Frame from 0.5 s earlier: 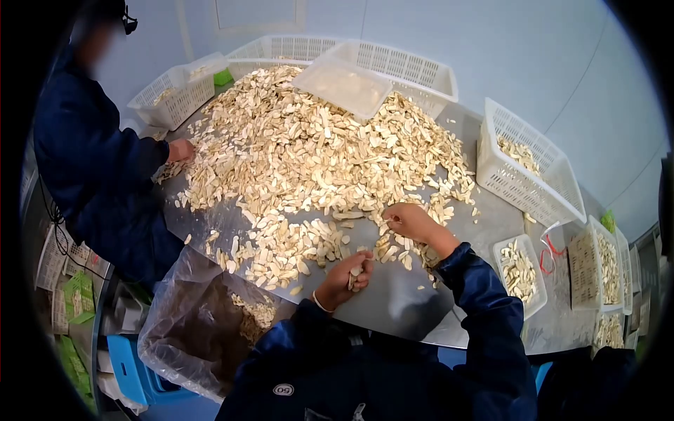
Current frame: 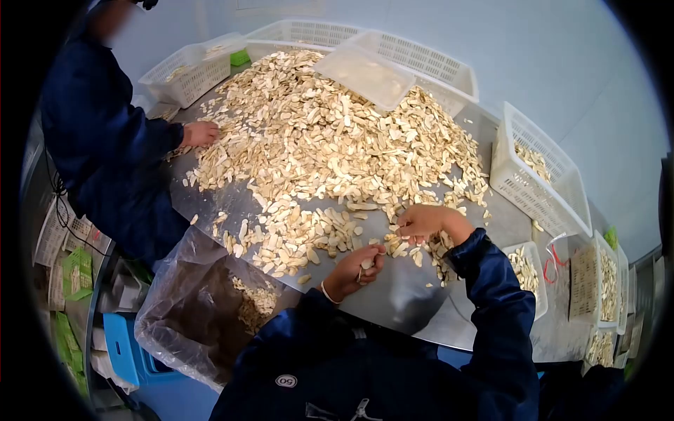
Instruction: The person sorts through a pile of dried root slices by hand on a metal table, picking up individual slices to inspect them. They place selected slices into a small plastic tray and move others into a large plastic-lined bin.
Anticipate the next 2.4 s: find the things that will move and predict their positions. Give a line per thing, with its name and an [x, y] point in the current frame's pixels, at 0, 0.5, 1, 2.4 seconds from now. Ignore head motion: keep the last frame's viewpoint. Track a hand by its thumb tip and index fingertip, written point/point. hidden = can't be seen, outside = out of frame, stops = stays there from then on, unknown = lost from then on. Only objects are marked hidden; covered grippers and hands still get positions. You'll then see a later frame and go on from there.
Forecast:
pale dried root slice: hidden [358, 207] [345, 213] hidden
right hand: [400, 226]/[407, 231] [371, 208]/[369, 204] [353, 222]/[357, 219] [302, 220]/[299, 215]

